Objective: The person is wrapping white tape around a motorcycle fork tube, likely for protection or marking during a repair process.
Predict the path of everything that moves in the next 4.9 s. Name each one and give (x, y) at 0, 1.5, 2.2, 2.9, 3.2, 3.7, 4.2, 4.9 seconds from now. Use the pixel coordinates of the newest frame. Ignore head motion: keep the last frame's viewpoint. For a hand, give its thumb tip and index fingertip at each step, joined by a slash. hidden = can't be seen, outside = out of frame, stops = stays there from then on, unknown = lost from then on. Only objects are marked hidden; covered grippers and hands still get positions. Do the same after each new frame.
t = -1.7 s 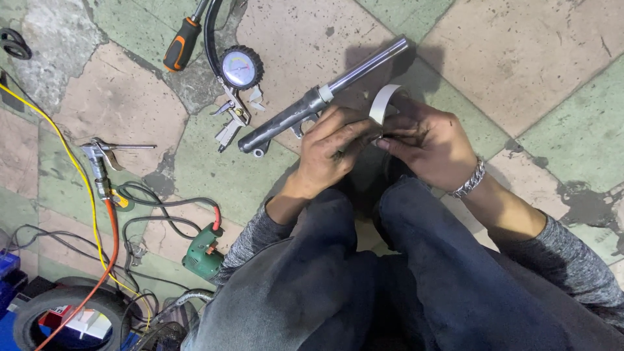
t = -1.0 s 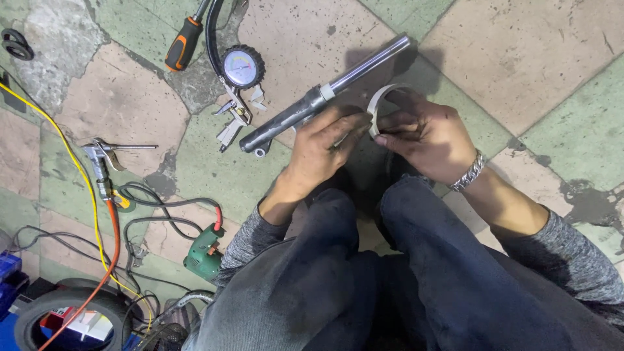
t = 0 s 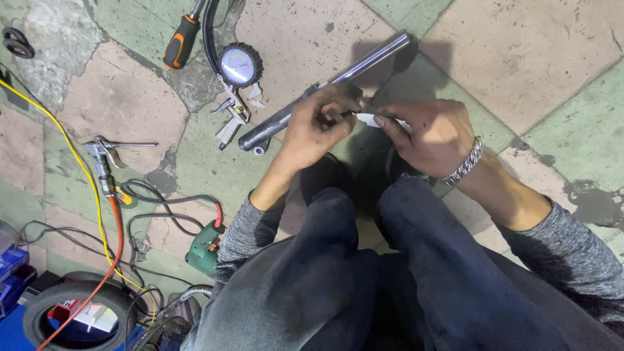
white tape roll: (392, 119) (343, 123) (357, 121) (443, 110) (429, 113) (368, 92) (363, 80) (410, 47)
motorcycle fork tube: (322, 92) (315, 99) (314, 100) (293, 105) stops
crumpled tape scrap: (256, 95) (258, 94) (289, 113) (297, 43) (285, 15) stops
left hand: (354, 122)/(351, 102) (261, 108)/(254, 100) (274, 120)/(284, 109) (302, 45)/(305, 34) (329, 56)/(327, 40) (341, 100)/(333, 77) (309, 102)/(307, 97) (302, 105)/(299, 114)
right hand: (379, 117)/(386, 118) (330, 121)/(329, 120) (347, 127)/(342, 113) (430, 114)/(440, 91) (413, 118)/(415, 100) (356, 104)/(349, 54) (352, 94)/(344, 71) (389, 50)/(405, 36)

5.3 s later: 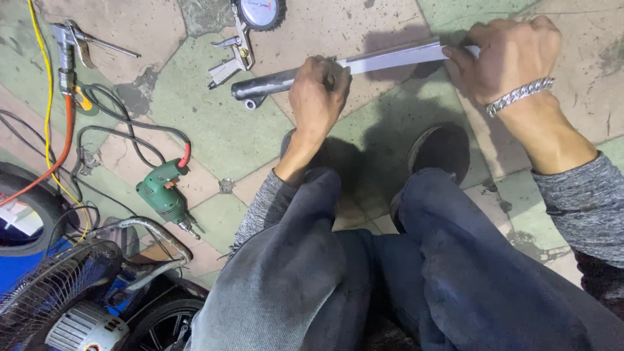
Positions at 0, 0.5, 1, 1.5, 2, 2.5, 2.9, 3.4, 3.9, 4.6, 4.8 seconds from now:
white tape roll: (471, 53) (477, 51) (474, 49) (472, 52) (472, 52) (469, 52) (480, 59) (472, 73) (510, 36) (468, 26) (475, 29)
left hand: (345, 71)/(338, 74) (350, 67)/(347, 62) (345, 67)/(344, 66) (343, 67)/(340, 64) (344, 68)/(339, 62) (411, 73)/(409, 32) (438, 76)/(445, 43) (449, 60)/(449, 51) (452, 55)/(434, 41) (424, 63)/(418, 38) (413, 68)/(407, 43)
right hand: (455, 44)/(472, 41) (454, 45)/(474, 44) (456, 43)/(470, 35) (458, 42)/(471, 40) (456, 47)/(472, 40) (457, 48)/(466, 36) (466, 59)/(475, 50) (466, 60)/(468, 49) (499, 39)/(499, 16) (453, 50)/(466, 6) (446, 53)/(452, 7)

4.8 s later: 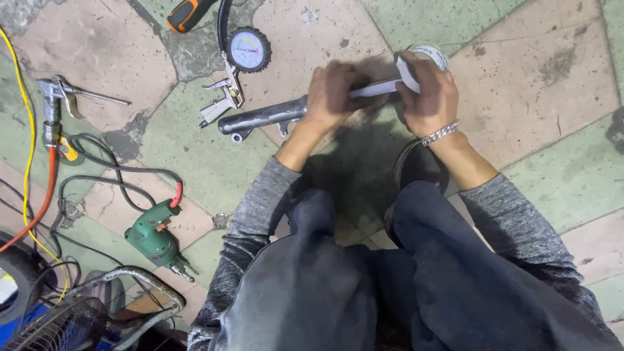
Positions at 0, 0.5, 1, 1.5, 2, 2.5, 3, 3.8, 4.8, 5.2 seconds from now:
white tape roll: (422, 68) (420, 71) (420, 72) (421, 76) (419, 73) (420, 77) (416, 83) (375, 102) (406, 87) (408, 89)
motorcycle fork tube: (312, 104) (312, 107) (312, 108) (309, 111) (308, 114) stops
left hand: (376, 102)/(368, 82) (399, 92)/(374, 83) (395, 76)/(375, 81) (356, 121)/(356, 89) (332, 112)/(333, 98) (355, 101)/(340, 97) (317, 122)/(320, 110) (337, 100)/(338, 95) (307, 105)/(306, 107) (308, 105)/(306, 110)
right hand: (402, 88)/(402, 53) (404, 85)/(409, 49) (402, 80)/(418, 49) (398, 87)/(409, 58) (393, 88)/(405, 58) (393, 89)/(405, 62) (401, 94)/(405, 64) (375, 117)/(369, 76) (390, 82)/(403, 73) (391, 84)/(399, 76)

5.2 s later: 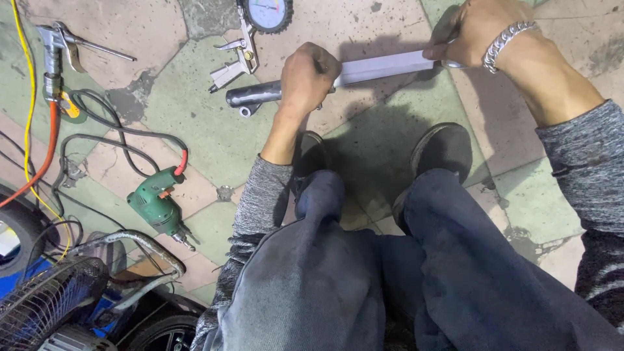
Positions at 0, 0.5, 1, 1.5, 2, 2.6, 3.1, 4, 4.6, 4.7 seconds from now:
white tape roll: (449, 60) (451, 59) (460, 67) (458, 67) hidden hidden hidden (468, 79) (467, 88) (466, 90)
left hand: (334, 68)/(331, 73) (335, 70)/(331, 73) (335, 69)/(330, 72) (334, 69)/(330, 73) (335, 70)/(325, 60) (377, 94)/(384, 67) (348, 87)/(353, 66) (417, 94)/(429, 61) (414, 94)/(438, 65) (414, 94)/(439, 66)
right hand: (431, 53)/(442, 44) (437, 51)/(445, 43) (434, 58)/(446, 47) (434, 57)/(450, 44) (431, 61)/(460, 47) (433, 65)/(453, 51) (431, 65)/(457, 51) (450, 68)/(442, 62) (452, 60)/(458, 65) (453, 60)/(457, 66)

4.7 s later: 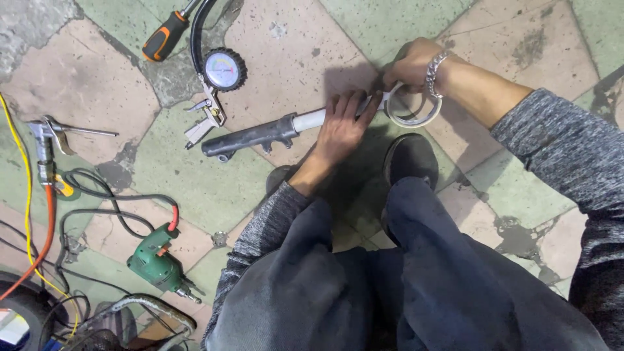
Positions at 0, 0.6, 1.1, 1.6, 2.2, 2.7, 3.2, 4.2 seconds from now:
white tape roll: (412, 103) (426, 98) (398, 114) (374, 128) (374, 128) (375, 128) (354, 154) (376, 142)
motorcycle fork tube: (294, 124) (292, 134) (295, 132) (282, 129) (282, 130) (286, 122) stops
left hand: (367, 117)/(378, 90) (370, 111)/(375, 96) (370, 112)/(374, 93) (357, 117)/(361, 101) (289, 131)/(288, 120) (299, 118)/(300, 107) (339, 156)/(333, 146) (306, 152)/(304, 146)
right hand: (389, 83)/(395, 87) (397, 102)/(396, 102) (435, 51)/(446, 52) (381, 94)/(374, 92) (363, 103)/(370, 95) (379, 119)/(375, 90) (349, 173)/(351, 146) (371, 150)/(372, 130)

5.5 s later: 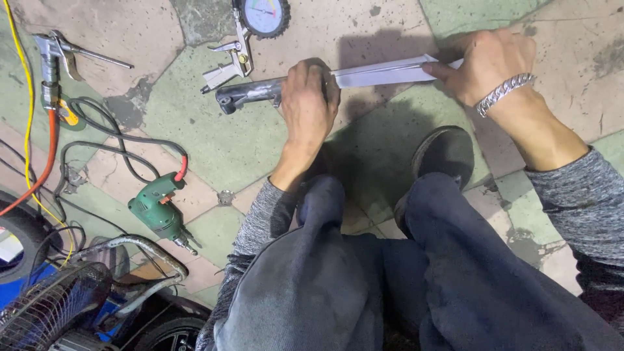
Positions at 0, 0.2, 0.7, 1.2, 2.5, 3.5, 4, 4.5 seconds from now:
white tape roll: (454, 64) (454, 66) (455, 83) (453, 82) (449, 82) stops
left hand: (329, 78)/(326, 73) (334, 84)/(327, 72) (332, 94)/(328, 83) (334, 95)/(330, 83) (333, 91)/(331, 84) (333, 125)/(334, 85) (340, 92)/(325, 72) (331, 93)/(327, 70)
right hand: (433, 65)/(448, 56) (434, 64)/(448, 59) (435, 82)/(453, 71) (432, 78)/(454, 68) (431, 77)/(451, 67) (433, 77)/(452, 68) (433, 76)/(454, 67) (432, 75)/(449, 70)

